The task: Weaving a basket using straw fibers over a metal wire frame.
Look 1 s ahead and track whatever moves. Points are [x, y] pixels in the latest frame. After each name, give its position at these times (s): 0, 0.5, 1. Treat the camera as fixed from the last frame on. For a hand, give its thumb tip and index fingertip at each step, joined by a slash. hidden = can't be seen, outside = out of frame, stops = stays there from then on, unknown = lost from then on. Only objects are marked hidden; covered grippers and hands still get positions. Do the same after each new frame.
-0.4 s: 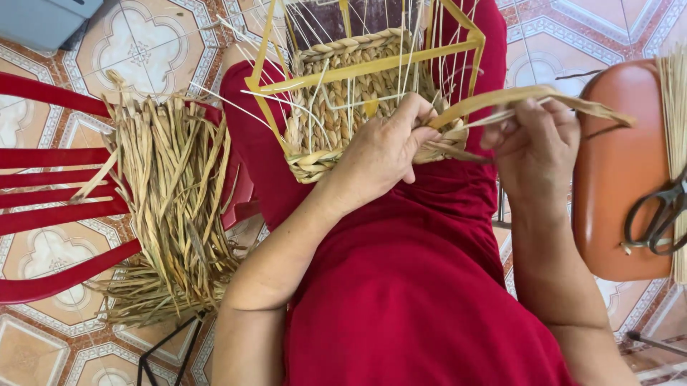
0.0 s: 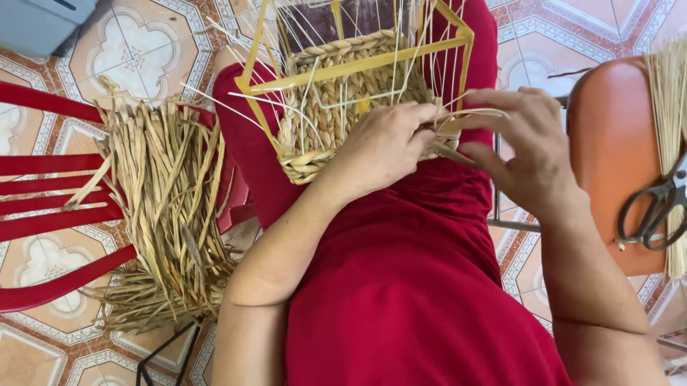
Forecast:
light tan straw strand: [462, 122] [459, 122] [477, 136]
brown straw strand: [455, 155] [463, 151] [474, 118]
left hand: [438, 131]/[443, 118] [407, 136]/[409, 112] [459, 145]/[449, 129]
right hand: [465, 141]/[475, 116] [494, 153]/[498, 141] [488, 108]/[498, 102]

